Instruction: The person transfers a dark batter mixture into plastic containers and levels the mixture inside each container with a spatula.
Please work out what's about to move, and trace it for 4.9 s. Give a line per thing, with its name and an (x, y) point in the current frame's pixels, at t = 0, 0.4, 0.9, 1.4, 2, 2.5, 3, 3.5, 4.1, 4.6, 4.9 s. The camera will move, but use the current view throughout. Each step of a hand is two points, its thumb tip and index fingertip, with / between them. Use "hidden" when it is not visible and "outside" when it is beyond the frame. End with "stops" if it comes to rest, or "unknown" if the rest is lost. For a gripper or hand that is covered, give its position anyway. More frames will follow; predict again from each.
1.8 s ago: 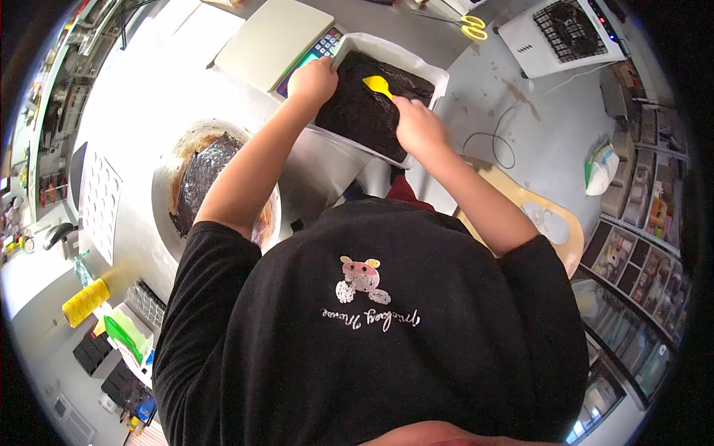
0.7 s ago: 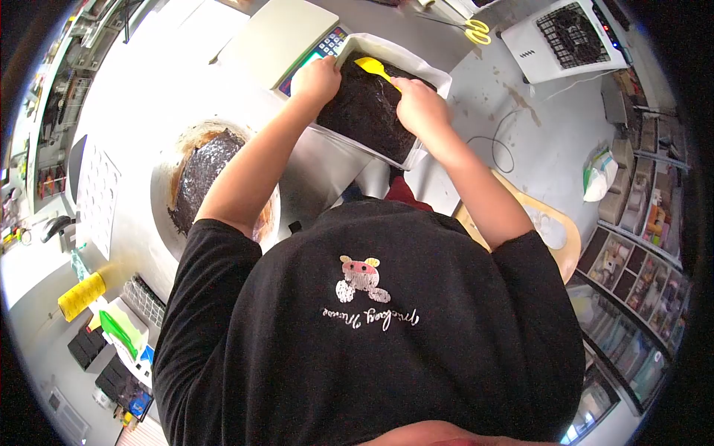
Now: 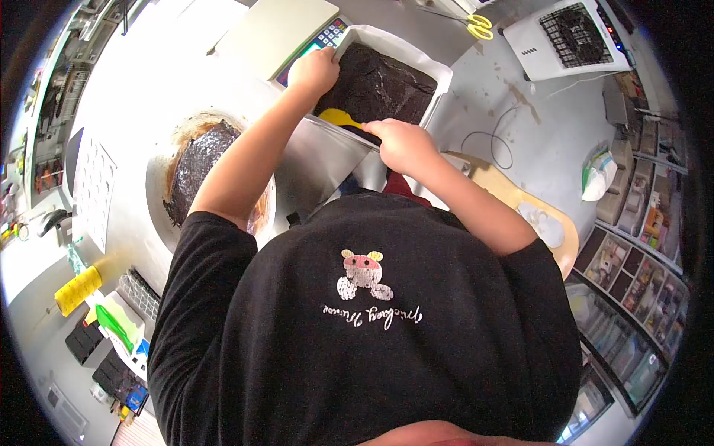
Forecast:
yellow spatula: (351, 123) (360, 107) (363, 101) (370, 77) (336, 86) (343, 90) (399, 118) (407, 118) (408, 110) (376, 103) (404, 109)
left hand: (336, 58)/(329, 59) (332, 68)/(322, 58) (316, 109)/(279, 107) (321, 118)/(301, 117) unknown
right hand: (385, 136)/(367, 127) (393, 123)/(377, 115) (402, 107)/(381, 103) (377, 39)/(373, 54) (349, 50)/(341, 67) (370, 63)/(352, 75) (425, 89)/(410, 102) (428, 84)/(415, 98) (436, 86)/(418, 97) (408, 83)/(387, 93) (422, 77)/(411, 92)

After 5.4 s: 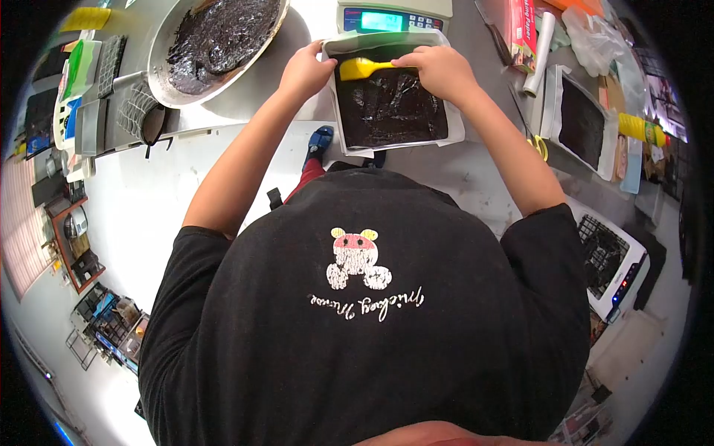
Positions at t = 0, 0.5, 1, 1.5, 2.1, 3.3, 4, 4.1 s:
yellow spatula: (376, 66) (399, 115) (406, 128) (410, 55) (470, 95) (403, 84) (413, 90) (452, 101)
paper-lined square pan of dark batter: (390, 94) (389, 92) (389, 93) (388, 94) (391, 103) (435, 91) stops
left hand: (332, 61)/(324, 45) (333, 61)/(326, 44) (335, 61)/(328, 48) (335, 62)/(326, 45) (329, 109)/(318, 96) (370, 121)/(393, 111) (375, 116)/(387, 115) (375, 116)/(387, 115)
right hand: (421, 67)/(399, 66) (442, 117)/(419, 113) (446, 131)/(428, 126) (453, 72)/(432, 61) (478, 150)/(480, 115) (413, 124)/(418, 101) (415, 128)/(420, 116) (443, 136)/(448, 124)

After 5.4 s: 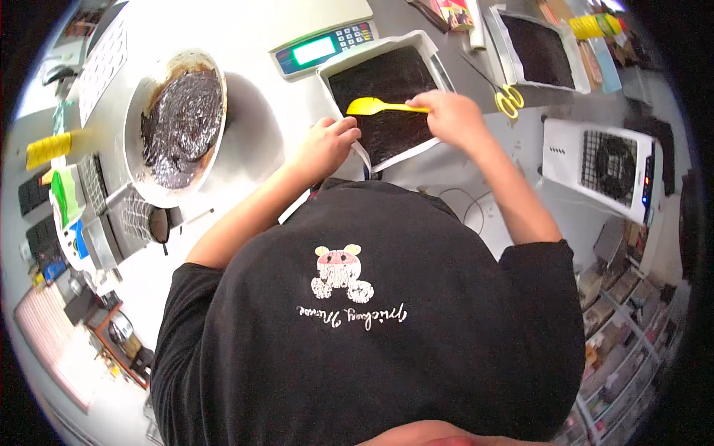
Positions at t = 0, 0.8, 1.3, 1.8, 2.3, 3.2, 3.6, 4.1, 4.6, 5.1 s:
yellow spatula: (386, 106) (372, 81) (393, 91) (411, 134) (384, 110) (426, 128) (391, 77) (426, 133) (403, 79) (435, 114)
right hand: (431, 110)/(413, 105) (412, 70)/(398, 72) (435, 86)/(418, 87) (451, 116)/(433, 117) (423, 104)/(407, 104) (463, 113)/(449, 118) (425, 58)/(411, 63) (468, 123)/(451, 120) (444, 92)/(430, 84) (475, 92)/(463, 94)

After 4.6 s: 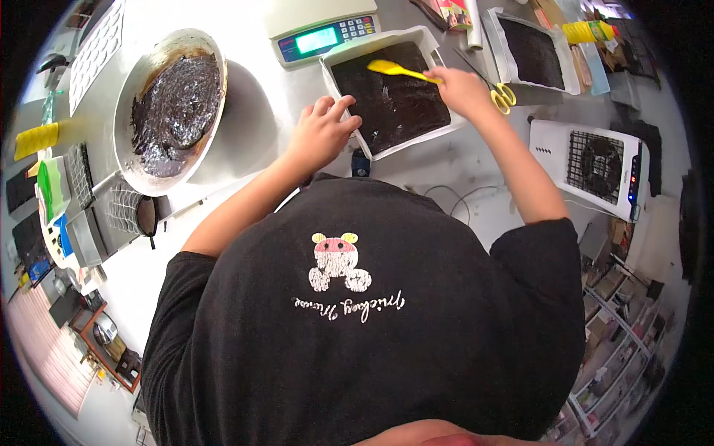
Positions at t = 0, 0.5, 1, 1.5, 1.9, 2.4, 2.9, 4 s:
yellow spatula: (405, 71) (435, 105) (406, 35) (439, 116) (403, 130) (411, 49) (425, 69) (389, 80)
paper-lined square pan of dark batter: (390, 95) (394, 93) (391, 94) (389, 94) (385, 91) (392, 91) (390, 91) (417, 91)
left hand: (344, 133)/(357, 123) (343, 132)/(356, 124) (344, 133)/(356, 124) (344, 131)/(356, 124) (339, 128)/(354, 123) (343, 129)/(356, 124) (353, 136)/(360, 131) (363, 103)/(358, 90)
right hand: (444, 85)/(430, 78) (475, 86)/(463, 88) (437, 29)/(434, 28) (474, 136)/(462, 121) (444, 116)/(430, 116) (449, 43)/(436, 40) (448, 109)/(442, 88) (396, 114)/(402, 105)

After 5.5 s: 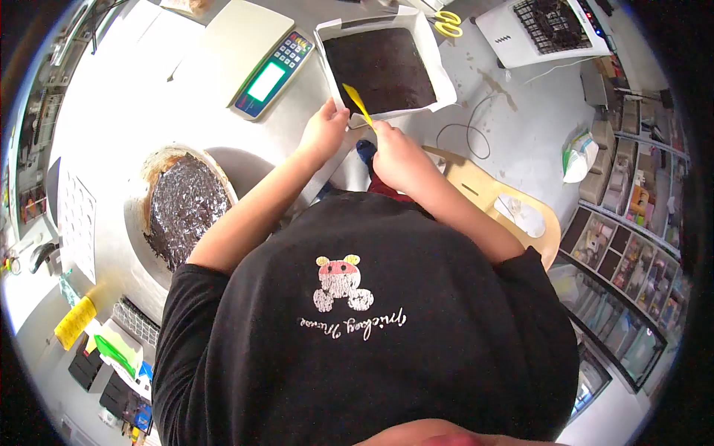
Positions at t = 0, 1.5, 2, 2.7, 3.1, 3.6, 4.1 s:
yellow spatula: (360, 106) (401, 47) (409, 75) (356, 52) (386, 80) (376, 68) (359, 32)
right hand: (384, 142)/(382, 130) (445, 32)/(427, 36) (388, 48)/(392, 52) (374, 19)/(364, 23) (427, 67)/(414, 69) (409, 40)/(394, 46) (403, 21)/(387, 22)

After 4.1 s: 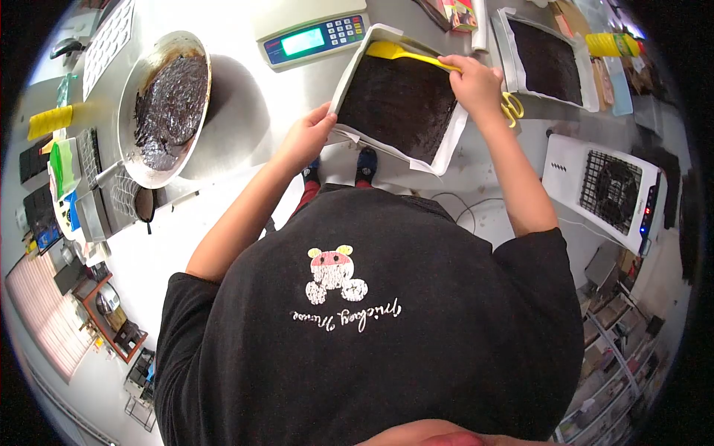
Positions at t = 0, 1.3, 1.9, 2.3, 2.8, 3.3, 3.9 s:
yellow spatula: (411, 55) (411, 63) (443, 99) (365, 93) (360, 113) (373, 123) (388, 89)
right hand: (459, 73)/(444, 63) (456, 87)/(445, 74) (453, 142)/(457, 121) (378, 135)/(385, 121) (373, 156)/(380, 138) (388, 171)/(394, 151) (404, 137)/(407, 116)

